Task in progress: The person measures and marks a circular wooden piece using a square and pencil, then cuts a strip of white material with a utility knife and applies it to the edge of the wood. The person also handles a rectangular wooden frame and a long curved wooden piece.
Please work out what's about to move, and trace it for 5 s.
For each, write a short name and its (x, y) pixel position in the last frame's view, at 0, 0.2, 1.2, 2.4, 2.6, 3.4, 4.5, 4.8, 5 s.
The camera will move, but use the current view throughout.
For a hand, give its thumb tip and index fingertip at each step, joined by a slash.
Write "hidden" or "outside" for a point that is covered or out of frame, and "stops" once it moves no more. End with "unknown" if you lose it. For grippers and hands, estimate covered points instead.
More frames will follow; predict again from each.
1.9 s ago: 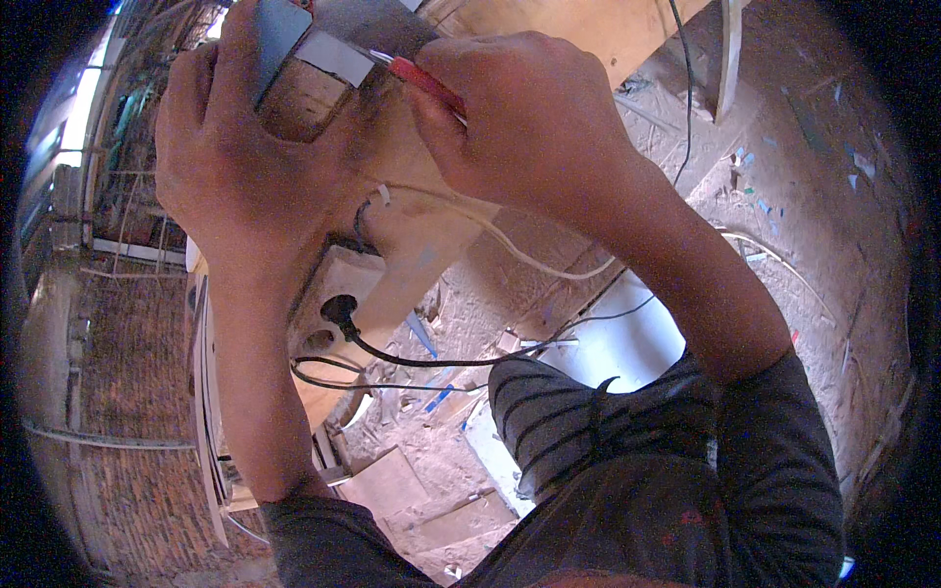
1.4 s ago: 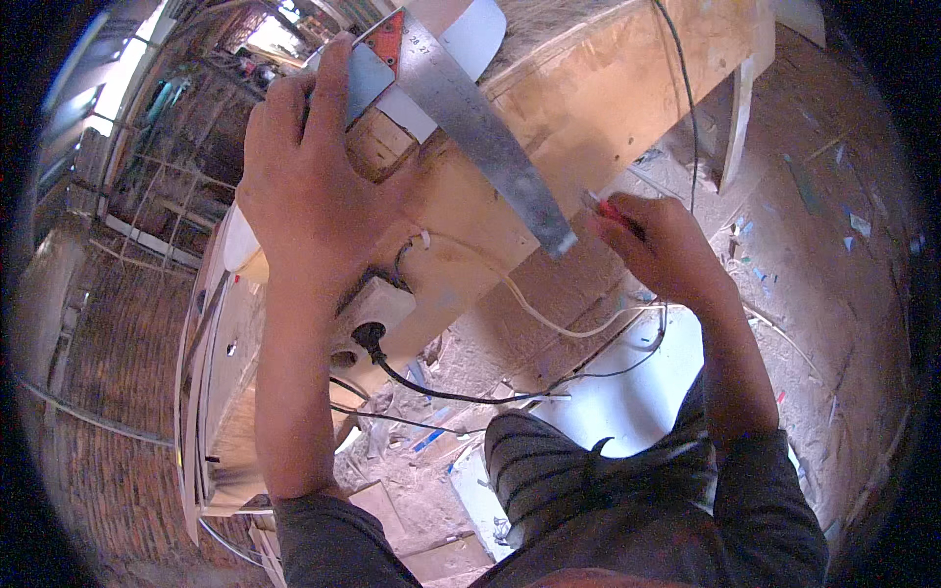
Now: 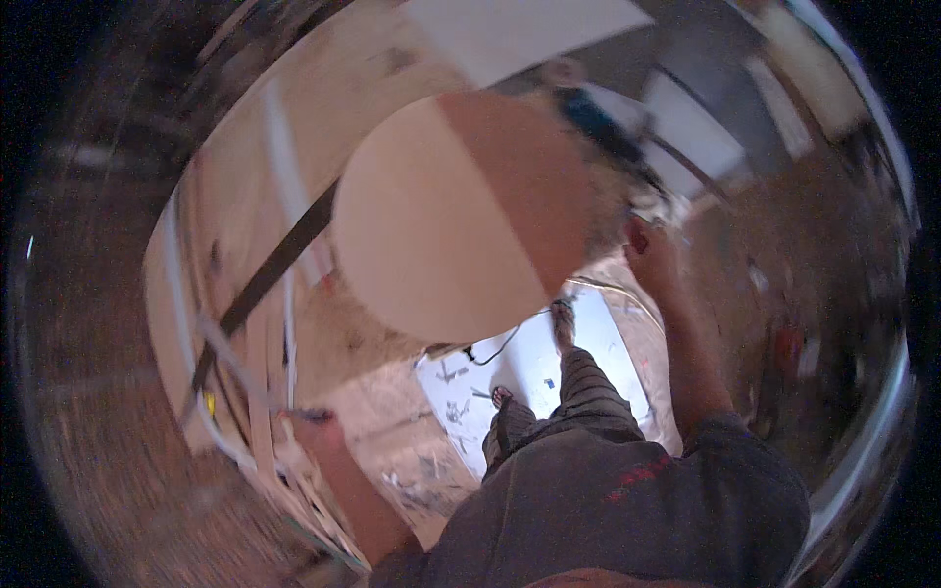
metal try square with blue handle: (253, 382) (299, 408) (316, 343) (316, 343) (316, 343) (316, 343) (316, 343) (316, 343) hidden
red utility knife: (635, 231) (598, 181) (617, 191) stops
left hand: (280, 408)/(296, 404) (326, 426)/(337, 418) (373, 394)/(361, 389) (273, 416)/(261, 383) (275, 413)/(261, 385) (398, 463)/(405, 436) (509, 254)/(510, 215) (510, 258)/(513, 218) (500, 258)/(504, 217)
right hand: (628, 247)/(631, 225) (597, 185)/(598, 162) (543, 395)/(541, 382) (290, 424)/(265, 410) (291, 427)/(270, 403) (371, 465)/(380, 437) (494, 483)/(502, 480) (499, 480)/(507, 476) (525, 484)/(530, 483)

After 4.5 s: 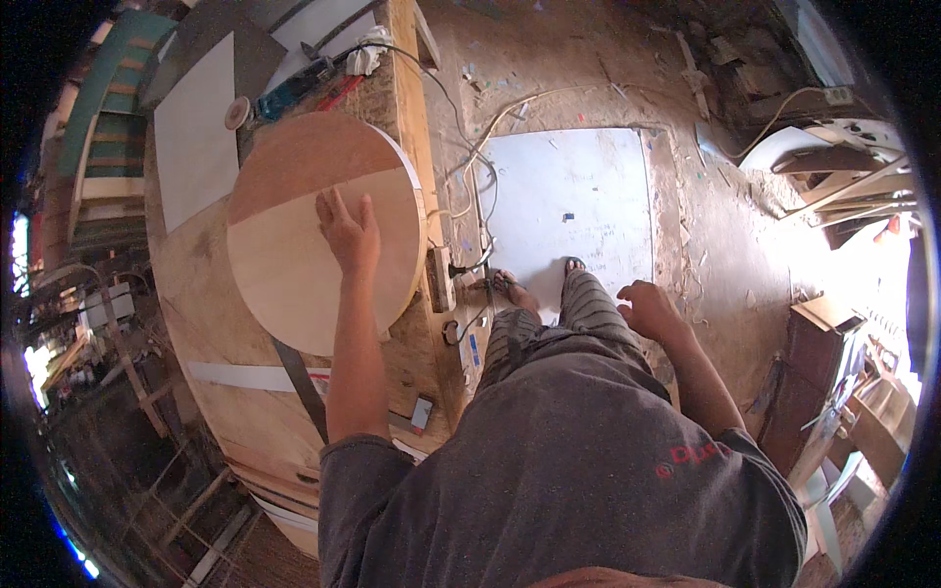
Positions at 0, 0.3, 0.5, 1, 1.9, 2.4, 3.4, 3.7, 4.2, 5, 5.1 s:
round two-tone wooden disc: (325, 232) (324, 227) (326, 225) (316, 206) outside hidden hidden hidden hidden hidden hidden
hinged cabinet door with white inner face: hidden hidden hidden (387, 50) (387, 50) (380, 55) (438, 14) (433, 6) outside outside outside
left hand: (365, 200)/(332, 189) (372, 201)/(338, 187) (372, 211)/(336, 195) (366, 184)/(352, 182) outside outside outside outside outside outside outside
right hand: (620, 307)/(621, 298) (618, 301)/(621, 291) (639, 276)/(642, 271) (710, 154)/(711, 152) (607, 7)/(609, 10) outside outside outside outside outside outside

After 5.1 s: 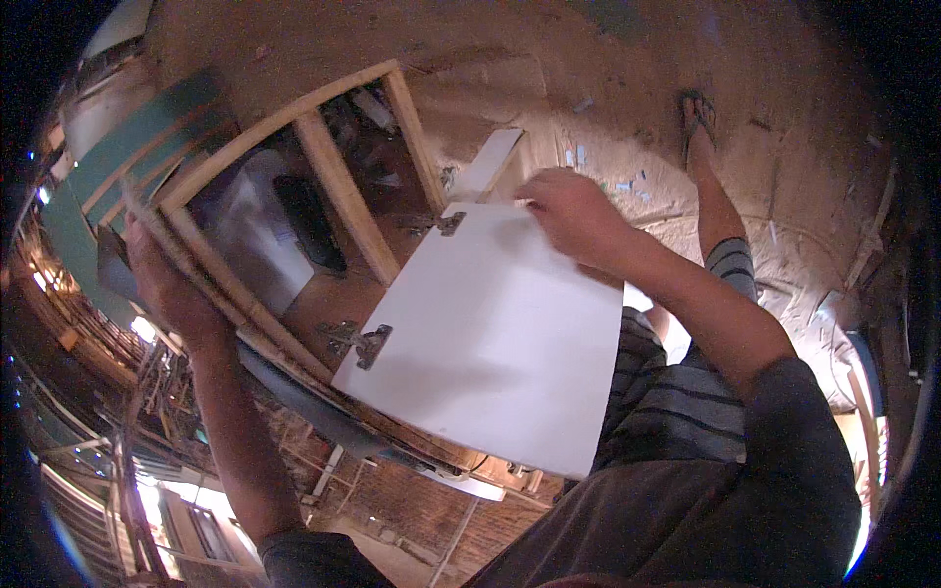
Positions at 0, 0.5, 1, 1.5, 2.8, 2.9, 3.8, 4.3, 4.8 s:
hinged cabinet door with white inner face: (493, 338) (493, 338) (493, 338) (493, 338) (493, 338) (493, 338) (505, 286) (404, 182) (404, 182)
dark flat metal plane blade: hidden hidden hidden hidden (429, 161) (434, 167) (688, 245) (553, 573) (560, 549)
left hand: (142, 231)/(146, 205) (154, 245)/(144, 218) (152, 248)/(142, 225) (147, 256)/(140, 235) (156, 244)/(147, 227) (166, 242)/(150, 224) (202, 473)/(149, 467) (572, 519)/(576, 519) (559, 549)/(548, 532)
right hand: (531, 215)/(522, 197) (350, 179)/(330, 161) (373, 181)/(372, 163) (351, 179)/(365, 167) (410, 181)/(421, 175) (444, 169)/(447, 162) (654, 265)/(658, 213) (537, 578)/(522, 545) (560, 554)/(568, 544)

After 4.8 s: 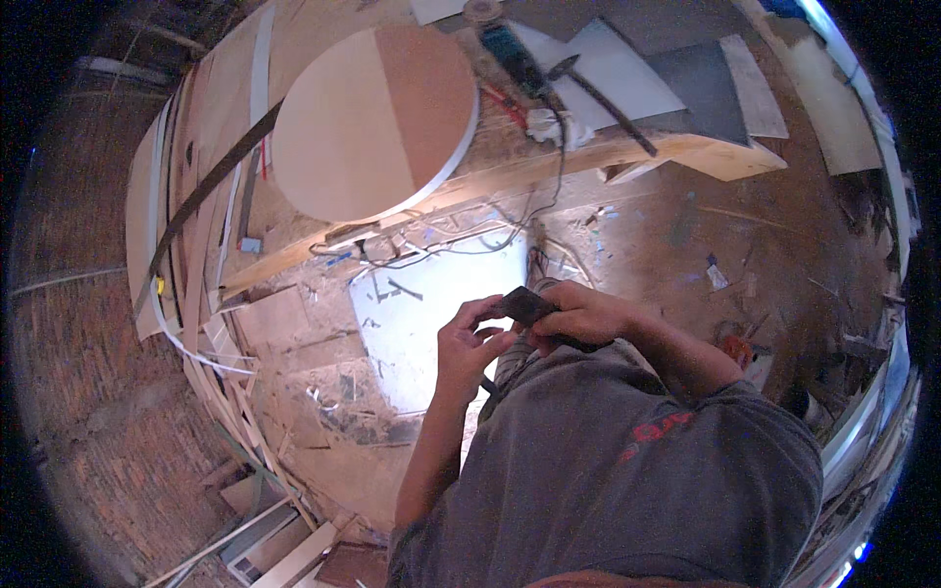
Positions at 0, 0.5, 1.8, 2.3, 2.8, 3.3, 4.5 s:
dark flat metal plane blade: (550, 319) (447, 268) (370, 228) (371, 224) (375, 222) (384, 226) (396, 224)
left hand: (513, 332)/(496, 297) (389, 256)/(390, 240) (427, 127)/(430, 83) (426, 127)/(428, 82) unknown
right hand: (537, 331)/(524, 336) (432, 269)/(434, 284) (374, 219)/(401, 215) (375, 214)/(401, 213) (382, 210)/(405, 211) (386, 213)/(411, 208) (398, 213)/(425, 203)

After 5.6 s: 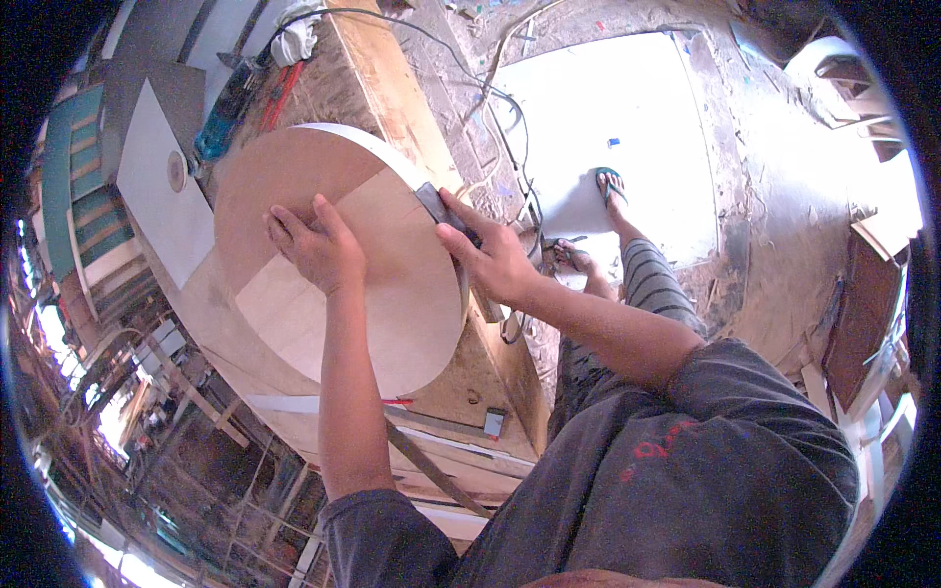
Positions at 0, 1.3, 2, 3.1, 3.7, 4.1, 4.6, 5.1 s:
dark flat metal plane blade: (466, 235) (466, 223) (458, 216) (470, 223) (471, 214) stops
right hand: (440, 232)/(451, 196) (435, 209)/(444, 202) (433, 215)/(429, 177) (436, 215)/(450, 199) (435, 203)/(435, 193) (431, 201)/(430, 201) (431, 200)/(441, 177) (432, 211)/(426, 175)

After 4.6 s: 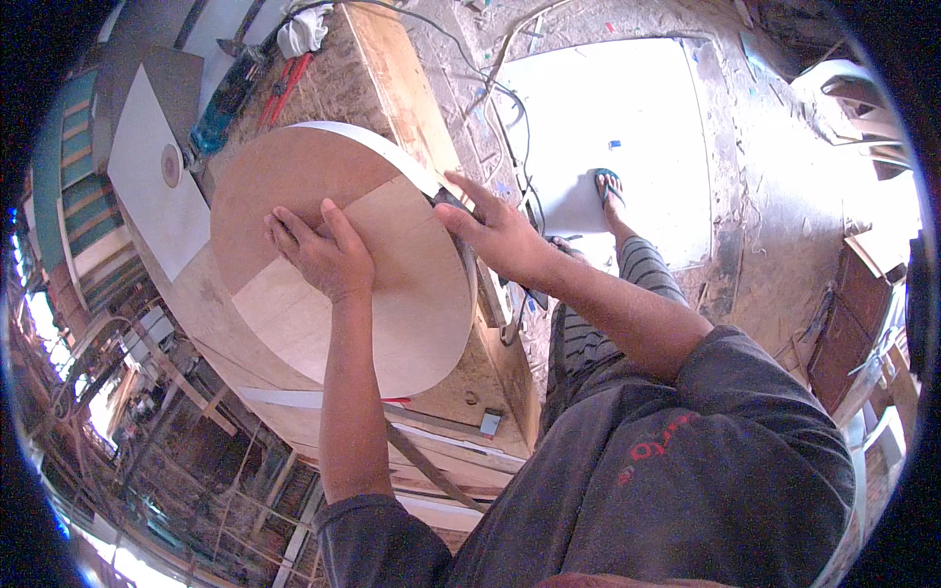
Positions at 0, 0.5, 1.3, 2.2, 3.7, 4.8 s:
dark flat metal plane blade: (476, 220) (477, 222) (483, 210) (489, 195) (466, 185) (506, 216)
right hand: (443, 208)/(450, 182) (444, 221)/(437, 181) (447, 217)/(433, 189) (457, 213)/(442, 194) (469, 203)/(425, 174) (513, 229)/(471, 226)

